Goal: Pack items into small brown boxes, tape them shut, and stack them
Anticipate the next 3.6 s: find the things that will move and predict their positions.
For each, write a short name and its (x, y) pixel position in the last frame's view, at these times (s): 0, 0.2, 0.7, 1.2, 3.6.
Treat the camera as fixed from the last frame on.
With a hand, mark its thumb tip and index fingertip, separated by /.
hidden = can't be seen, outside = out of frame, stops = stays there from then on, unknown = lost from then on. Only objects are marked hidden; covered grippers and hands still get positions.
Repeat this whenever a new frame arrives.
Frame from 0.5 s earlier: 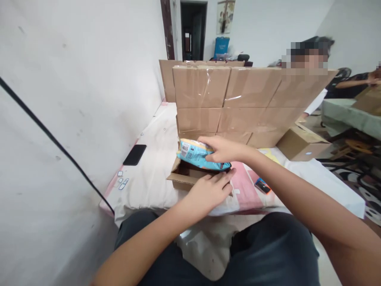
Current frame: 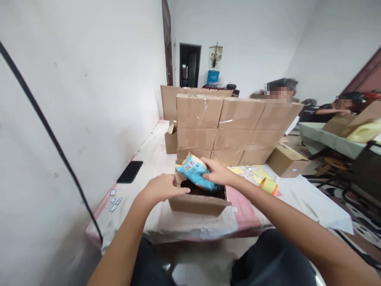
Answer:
small brown cardboard box: (198, 195) (199, 195) (209, 196) (212, 201) (229, 209)
blue snack pouch: (197, 172) (199, 179) (202, 176) (207, 175) hidden
orange and blue tape dispenser: (269, 188) (269, 188) (269, 188) (269, 188) (269, 203)
left hand: (190, 189)/(176, 191) (191, 189)/(177, 191) (184, 189)/(179, 180) (187, 183)/(185, 193) (244, 201)/(246, 188)
right hand: (205, 175)/(200, 169) (209, 180)/(204, 176) (215, 181)/(206, 177) (219, 180)/(205, 175) (270, 196)/(267, 190)

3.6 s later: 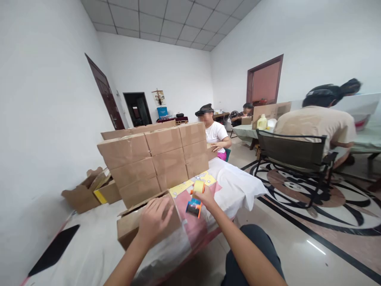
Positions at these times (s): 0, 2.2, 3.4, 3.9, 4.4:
orange and blue tape dispenser: (196, 199) hidden (202, 205) stops
left hand: (171, 207)/(171, 195) (200, 219)/(200, 229) (202, 223)/(199, 232) (194, 216)/(194, 233) (200, 222)/(199, 229)

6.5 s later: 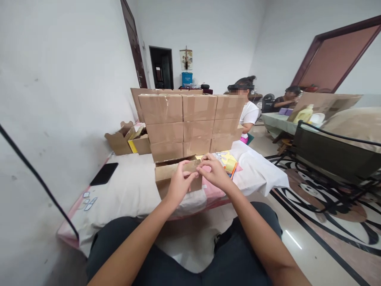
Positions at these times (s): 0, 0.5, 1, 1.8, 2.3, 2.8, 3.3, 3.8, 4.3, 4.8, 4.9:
small brown cardboard box: (174, 176) (179, 176) (179, 176) (178, 174) (175, 172) stops
strip of clear tape: (195, 169) (185, 162) (179, 166) (176, 165) stops
left hand: (196, 172)/(190, 163) (181, 179)/(176, 163) (180, 180)/(180, 169) (180, 179)/(184, 171) (177, 177)/(181, 171) (179, 176)/(180, 170) (178, 176)/(181, 170) (171, 174)/(176, 170) stops
right hand: (197, 167)/(197, 171) (188, 159)/(190, 161) (179, 165)/(182, 165) (205, 160)/(205, 162) (214, 159)/(213, 160) (223, 154)/(218, 152) (221, 152)/(220, 153) (205, 166)/(204, 168) (205, 159)/(202, 158) (196, 161)/(196, 163) (198, 159)/(196, 161)

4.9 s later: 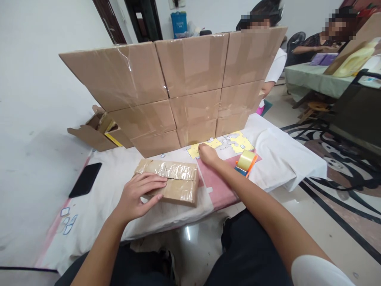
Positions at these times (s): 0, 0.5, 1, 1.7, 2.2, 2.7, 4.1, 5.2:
small brown cardboard box: (168, 181) (166, 180) (164, 180) (163, 180) (160, 182) (160, 177) (162, 173) (266, 133)
small white label sticker: hidden (214, 158) (200, 186) (198, 186) (193, 200) hidden hidden hidden
left hand: (160, 193)/(165, 186) (160, 193)/(165, 187) (161, 193)/(166, 187) (162, 193)/(166, 187) (173, 211)/(166, 190) (187, 200)/(173, 204) (188, 204)/(170, 199) (294, 153)/(289, 134)
right hand: (200, 150)/(199, 153) (212, 159)/(211, 157) (200, 191)/(197, 185) (199, 190)/(197, 181) (190, 202)/(190, 186) (189, 204)/(195, 191) (190, 200)/(190, 189) (294, 151)/(299, 148)

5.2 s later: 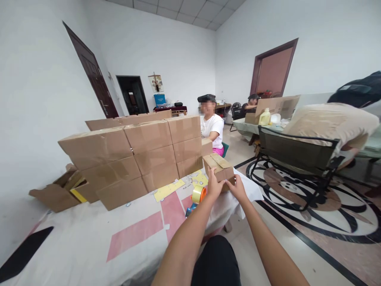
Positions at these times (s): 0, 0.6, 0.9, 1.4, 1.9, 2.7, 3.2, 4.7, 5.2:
small brown cardboard box: (218, 168) (216, 161) stops
small brown cardboard box: (55, 191) (55, 191) (55, 191) (55, 191) (49, 189) (129, 219) (130, 228) (136, 228) (136, 228)
yellow food carton: (78, 194) (78, 194) (78, 194) (78, 194) (78, 194) (78, 194) (78, 194) (39, 190) (34, 189)
left hand: (224, 181)/(217, 168) (223, 167)/(215, 158) (159, 200)/(158, 207) (77, 228)/(78, 229) (99, 248)/(102, 245) (89, 240)/(91, 240) (97, 253)/(110, 230) (48, 202)/(41, 203) (45, 200)/(37, 203)
right hand: (226, 180)/(230, 177) (230, 183)/(232, 181) (216, 177)/(216, 182) (71, 198)/(71, 199) (42, 189)/(39, 189) (149, 198)/(151, 202) (148, 206)/(155, 196) unknown

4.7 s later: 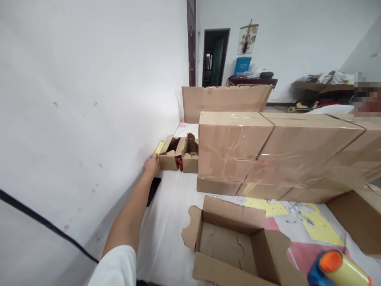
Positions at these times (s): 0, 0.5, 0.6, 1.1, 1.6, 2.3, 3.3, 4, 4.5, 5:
small brown cardboard box: (235, 246) (235, 246) (235, 246) (226, 241) (223, 233) (223, 242) (225, 243) (225, 250) (228, 247) (228, 253)
yellow food carton: (158, 149) (158, 151) (158, 151) (201, 222) (250, 258) (255, 272) outside outside hidden hidden
left hand: (161, 160)/(156, 158) (161, 160)/(156, 159) (158, 159)/(154, 157) (151, 241)/(144, 223) (212, 242)/(215, 236) (209, 252)/(208, 249) (167, 224)/(164, 200) (197, 231)/(194, 207) (222, 272)/(221, 236) (221, 272)/(221, 238)

